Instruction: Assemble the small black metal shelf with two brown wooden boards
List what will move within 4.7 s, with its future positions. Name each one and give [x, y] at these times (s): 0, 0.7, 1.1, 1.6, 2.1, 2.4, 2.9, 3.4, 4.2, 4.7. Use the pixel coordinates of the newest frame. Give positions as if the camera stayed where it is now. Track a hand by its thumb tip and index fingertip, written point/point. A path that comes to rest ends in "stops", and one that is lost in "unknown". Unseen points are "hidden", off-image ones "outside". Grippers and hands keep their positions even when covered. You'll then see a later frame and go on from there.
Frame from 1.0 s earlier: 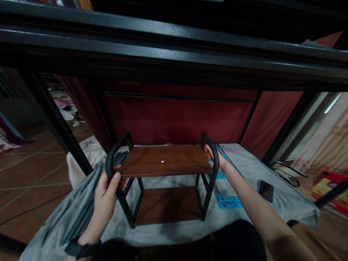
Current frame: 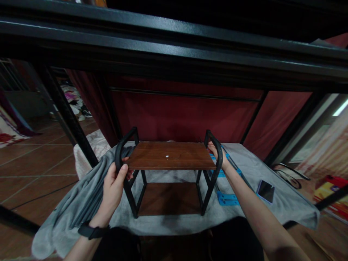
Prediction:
left hand: [127, 166]/[128, 158] [126, 166]/[126, 159] [125, 169]/[125, 161] [128, 173]/[124, 164] [129, 175]/[123, 163] [130, 175]/[124, 163] [116, 166]/[122, 170] [118, 166]/[121, 168] stops

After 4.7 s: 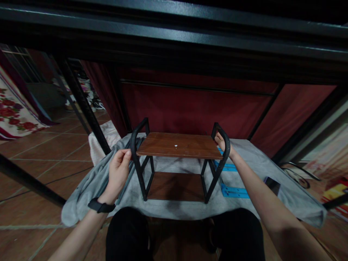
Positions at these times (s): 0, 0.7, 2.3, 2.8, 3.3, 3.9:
left hand: [131, 153]/[132, 154] [131, 156]/[134, 154] [148, 199]/[148, 195] [146, 199]/[146, 198] [142, 197]/[143, 200] [142, 198]/[143, 199]
right hand: [214, 137]/[216, 140] [214, 137]/[216, 141] [210, 188]/[204, 191] [210, 201]/[209, 203] [211, 200]/[207, 199] [209, 202]/[208, 202]

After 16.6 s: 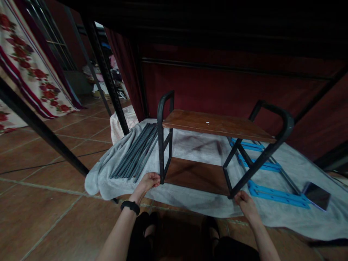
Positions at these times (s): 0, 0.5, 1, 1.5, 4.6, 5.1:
left hand: [163, 181]/[159, 180] [163, 181]/[159, 179] [163, 179]/[158, 179] [162, 172]/[159, 172] [170, 157]/[168, 157] unknown

